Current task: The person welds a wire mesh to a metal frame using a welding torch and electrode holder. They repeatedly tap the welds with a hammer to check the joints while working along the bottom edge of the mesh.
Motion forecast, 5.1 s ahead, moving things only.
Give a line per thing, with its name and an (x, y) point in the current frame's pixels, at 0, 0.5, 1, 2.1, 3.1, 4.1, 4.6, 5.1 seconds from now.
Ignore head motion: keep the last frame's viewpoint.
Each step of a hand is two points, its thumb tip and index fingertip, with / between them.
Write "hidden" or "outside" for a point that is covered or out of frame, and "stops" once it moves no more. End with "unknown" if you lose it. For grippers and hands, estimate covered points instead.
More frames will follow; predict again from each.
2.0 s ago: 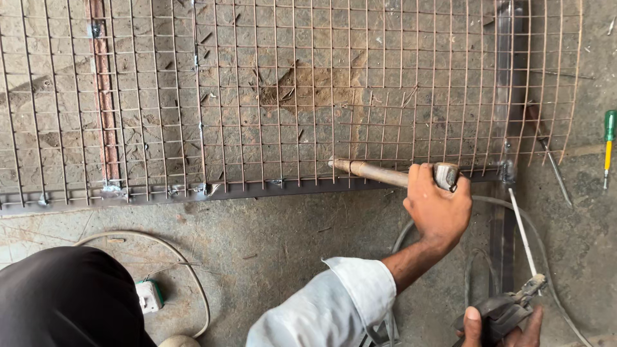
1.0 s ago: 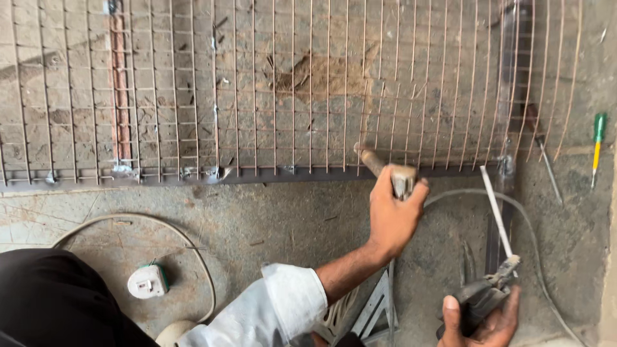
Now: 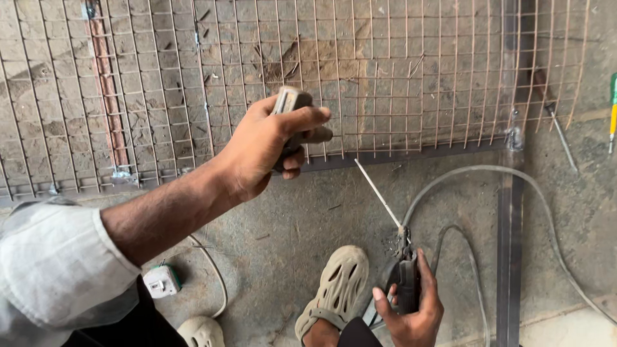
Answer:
hammer with wooden handle: (293, 114) (315, 110) (320, 105) (341, 127) (363, 124) (370, 121) stops
black electrode holder with welding rod: (404, 277) (402, 276) (404, 273) (405, 257) (369, 264) stops
left hand: (321, 113)/(314, 119) (347, 115)/(335, 120) (350, 111)/(341, 118) (371, 132)/(361, 137) (389, 134)/(377, 142) (393, 131)/(380, 142) stops
right hand: (379, 288)/(420, 253) (376, 289)/(418, 253) (380, 282)/(417, 251) (388, 266)/(416, 236) (357, 276)/(371, 247) stops

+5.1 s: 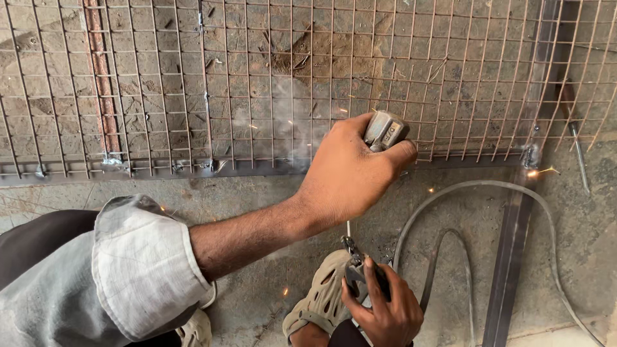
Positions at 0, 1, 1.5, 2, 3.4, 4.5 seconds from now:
hammer with wooden handle: (384, 133) (390, 141) (399, 148) (404, 152) (388, 205) (445, 159)
black electrode holder with welding rod: (363, 276) (367, 276) (374, 284) (376, 287) outside (388, 298)
left hand: (407, 149)/(390, 158) (415, 155)/(396, 165) (423, 163)/(403, 170) (427, 169)/(409, 175) (433, 230)/(403, 230) (476, 180)/(453, 185)
right hand: (349, 280)/(368, 258) (351, 280)/(370, 254) (357, 288)/(378, 265) (357, 292)/(381, 268) outside/(402, 331) (367, 304)/(397, 278)

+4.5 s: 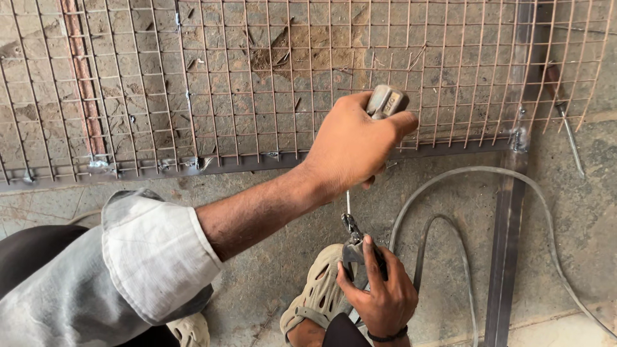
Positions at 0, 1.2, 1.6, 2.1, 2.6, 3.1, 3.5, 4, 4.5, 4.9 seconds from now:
hammer with wooden handle: (386, 105) (370, 100) (370, 100) (368, 97) (365, 97) (364, 96) (360, 95) (353, 92) (348, 89) (349, 89)
black electrode holder with welding rod: (361, 255) (354, 255) (353, 258) (351, 254) (348, 259) (349, 251) (375, 247) (388, 247) (397, 246) (357, 253)
left hand: (411, 119)/(397, 130) (396, 113)/(384, 126) (396, 112)/(382, 125) (393, 108)/(380, 124) (390, 109)/(379, 122) (390, 108)/(377, 122) (385, 108)/(377, 121) (378, 107)/(367, 123) (374, 103)/(366, 117) (374, 99)/(364, 118)
right hand: (344, 264)/(367, 235) (338, 262)/(362, 233) (336, 266)/(360, 239) (337, 261)/(358, 232) (332, 264)/(352, 238) (335, 259)/(356, 230) (350, 255)/(390, 223) (370, 251)/(401, 221) (371, 258)/(404, 231) (339, 260)/(369, 233)

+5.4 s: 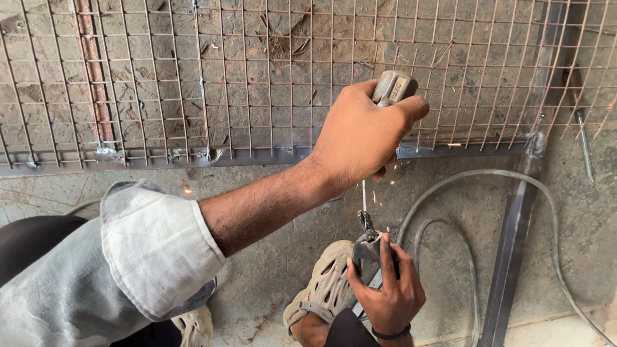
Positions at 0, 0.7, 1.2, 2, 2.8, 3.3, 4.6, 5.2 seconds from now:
hammer with wooden handle: (393, 91) (392, 95) (393, 103) (425, 137) (476, 135) (555, 119) (564, 132) (562, 134)
black electrode holder with welding rod: (369, 253) (364, 260) (367, 273) (384, 307) (429, 293) (455, 253) (452, 254) (449, 254)
left hand: (422, 102)/(408, 120) (418, 110)/(405, 125) (419, 118)/(405, 127) (456, 157)/(439, 159) (500, 153)/(482, 152) (580, 141)/(548, 148) (584, 154)/(555, 160) (583, 154)/(556, 161)
right hand: (352, 259)/(385, 231) (346, 267)/(378, 242) (348, 277)/(383, 252) (361, 305)/(405, 286) (402, 296)/(458, 282) (431, 254)/(475, 239) (428, 254)/(474, 241) (423, 253)/(469, 240)

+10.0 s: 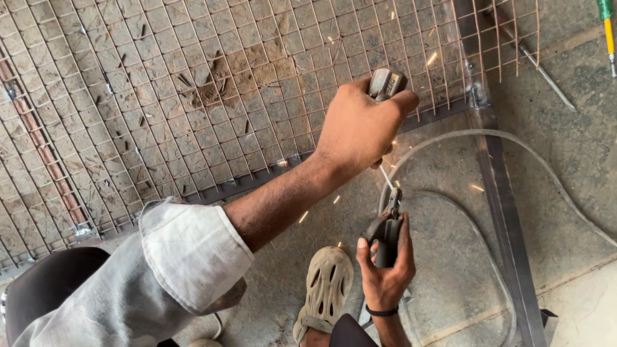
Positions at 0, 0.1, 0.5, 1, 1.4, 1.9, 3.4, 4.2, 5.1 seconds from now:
hammer with wooden handle: (386, 87) (383, 85) (384, 86) (376, 90) (351, 101) (338, 118) (385, 98) (382, 96) (379, 99)
black electrode holder with welding rod: (388, 234) (384, 232) (380, 231) (385, 237) (384, 261) (393, 310) (361, 231) stops
left hand: (409, 100)/(397, 115) (406, 99)/(395, 115) (408, 98)/(394, 117) (397, 103)/(387, 118) (373, 115)/(365, 117) (355, 136)/(345, 142) (402, 117)/(387, 124) (397, 114)/(385, 123) (395, 116)/(383, 127)
right hand: (361, 240)/(405, 214) (359, 239)/(403, 214) (356, 238)/(398, 211) (360, 242)/(404, 221) (360, 264)/(403, 248) (364, 308)/(411, 297) (339, 237)/(379, 214) stops

